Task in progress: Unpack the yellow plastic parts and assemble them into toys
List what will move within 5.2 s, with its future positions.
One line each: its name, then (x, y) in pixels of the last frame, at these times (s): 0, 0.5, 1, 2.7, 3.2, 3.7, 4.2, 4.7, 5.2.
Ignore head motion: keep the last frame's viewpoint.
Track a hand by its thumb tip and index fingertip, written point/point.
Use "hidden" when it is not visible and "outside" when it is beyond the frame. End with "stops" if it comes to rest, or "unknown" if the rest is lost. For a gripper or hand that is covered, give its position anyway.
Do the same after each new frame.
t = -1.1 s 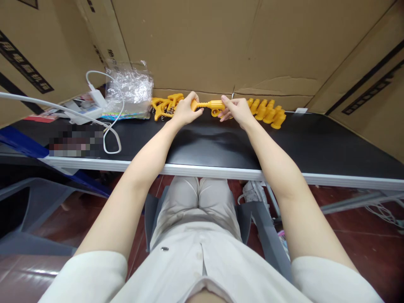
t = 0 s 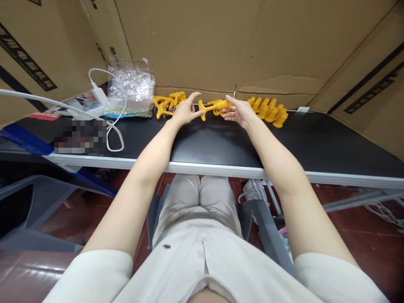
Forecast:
yellow corkscrew with sleeve: (215, 107) (212, 95) (212, 101) (210, 107) (210, 107) (210, 107) (210, 107) (210, 107) hidden
yellow T-handle with metal spiral: hidden hidden hidden hidden hidden (183, 98) (201, 111) stops
yellow plastic sleeve: hidden hidden hidden hidden hidden (254, 119) (230, 111) (222, 111) (218, 109)
left hand: (201, 114)/(201, 98) (196, 112)/(198, 113) (196, 113)/(198, 114) (182, 103)/(178, 96) (172, 116)/(168, 108) (186, 101)/(182, 96) (201, 114)/(200, 111) (201, 115)/(201, 110) (197, 117)/(199, 107)
right hand: (222, 91)/(223, 102) (211, 98)/(215, 92) (210, 112)/(207, 106) (266, 107)/(262, 104) (261, 112)/(264, 105) (250, 129)/(255, 119) (232, 117)/(228, 110) (219, 117)/(218, 109) (214, 116)/(218, 106)

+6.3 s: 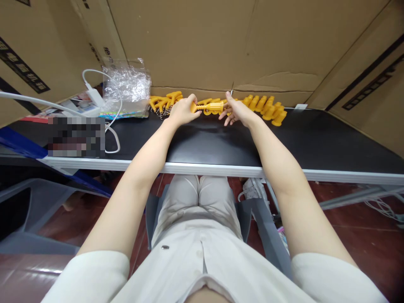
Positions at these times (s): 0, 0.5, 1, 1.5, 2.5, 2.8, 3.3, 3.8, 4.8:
yellow T-handle with metal spiral: (198, 107) (198, 107) (198, 107) (198, 107) (198, 95) (198, 100) (201, 99) (199, 102) (199, 102)
yellow plastic sleeve: (215, 106) (214, 106) (214, 106) (214, 106) (206, 106) (206, 106) (204, 108) stops
left hand: (198, 113)/(197, 104) (198, 113)/(196, 104) (197, 113)/(197, 103) (198, 113)/(198, 103) (181, 106)/(181, 91) (181, 108)/(181, 95) (183, 108)/(185, 96) (183, 109)/(184, 97) (183, 111)/(184, 100)
right hand: (219, 93)/(216, 108) (214, 108)/(215, 104) (215, 108)/(216, 104) (216, 106)/(217, 104) (205, 100)/(203, 91) (202, 109)/(196, 106) (199, 113)/(200, 106) (223, 98)/(224, 93) (234, 111)/(231, 114)

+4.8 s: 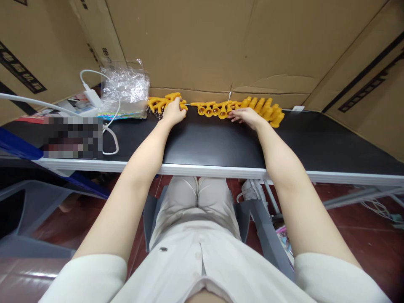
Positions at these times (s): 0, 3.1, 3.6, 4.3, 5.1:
yellow T-handle with metal spiral: hidden hidden (172, 94) (181, 112) (185, 105)
left hand: (182, 112)/(183, 101) (170, 112)/(171, 108) (175, 94)/(172, 93) (183, 115)/(183, 112) (184, 111)/(185, 108)
right hand: (232, 112)/(229, 115) (241, 124)/(246, 124) (240, 124)/(246, 123) (240, 124)/(246, 124) (237, 123)/(241, 117)

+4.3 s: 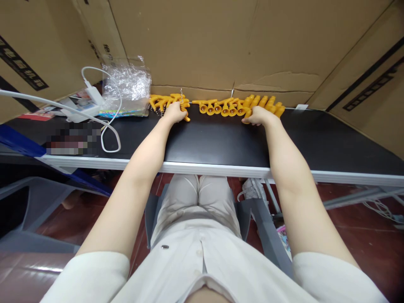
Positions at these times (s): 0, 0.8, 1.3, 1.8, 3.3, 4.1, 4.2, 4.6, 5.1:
yellow T-handle with metal spiral: (182, 110) (187, 103) (193, 108) (194, 108) (198, 107) stops
yellow plastic sleeve: (247, 116) (245, 115) (228, 109) (224, 108) (217, 106) stops
left hand: (184, 113)/(185, 110) (186, 109)/(186, 106) (191, 112)/(192, 108) (193, 113)/(194, 109) (196, 111)/(198, 107) (197, 110)/(198, 104) stops
right hand: (242, 122)/(248, 122) (239, 121)/(244, 115) (227, 115)/(225, 108) (222, 114)/(221, 106) (216, 98)/(220, 110) (219, 92)/(219, 109) (220, 89)/(218, 110) (224, 87)/(217, 111) (216, 110)/(219, 97)

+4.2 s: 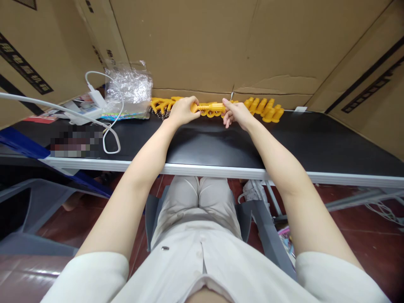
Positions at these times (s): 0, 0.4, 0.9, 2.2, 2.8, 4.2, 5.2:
yellow T-handle with metal spiral: (199, 108) (199, 108) (197, 107) (199, 109) (199, 108) (199, 108) (195, 100)
yellow plastic sleeve: (217, 106) (217, 106) (215, 106) (216, 108) (215, 107) (215, 106) (197, 108)
left hand: (198, 113)/(198, 107) (200, 114)/(197, 107) (199, 114)/(196, 107) (200, 114)/(198, 108) (200, 114)/(197, 108) (200, 114)/(198, 107) (176, 108)/(178, 99)
right hand: (220, 93)/(218, 112) (223, 90)/(217, 113) (216, 112)/(219, 100) (219, 96)/(220, 111) (217, 109)/(218, 103) (218, 99)/(221, 107) (198, 111)/(193, 104)

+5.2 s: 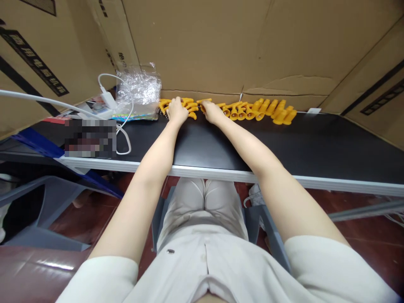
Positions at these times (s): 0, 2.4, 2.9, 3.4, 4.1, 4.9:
yellow T-handle with metal spiral: hidden (189, 96) (196, 101) (206, 106) (206, 111) (206, 110)
yellow plastic sleeve: hidden (271, 112) (230, 109) (227, 107) stops
left hand: (184, 110)/(186, 101) (192, 91)/(190, 95) (199, 93)/(195, 93) (209, 107)/(208, 97) (203, 121)/(206, 111) (202, 119)/(207, 110)
right hand: (206, 112)/(200, 106) (267, 113)/(272, 111) (226, 115)/(226, 107) (224, 113)/(224, 106) (223, 113)/(226, 104) (223, 108)/(227, 104)

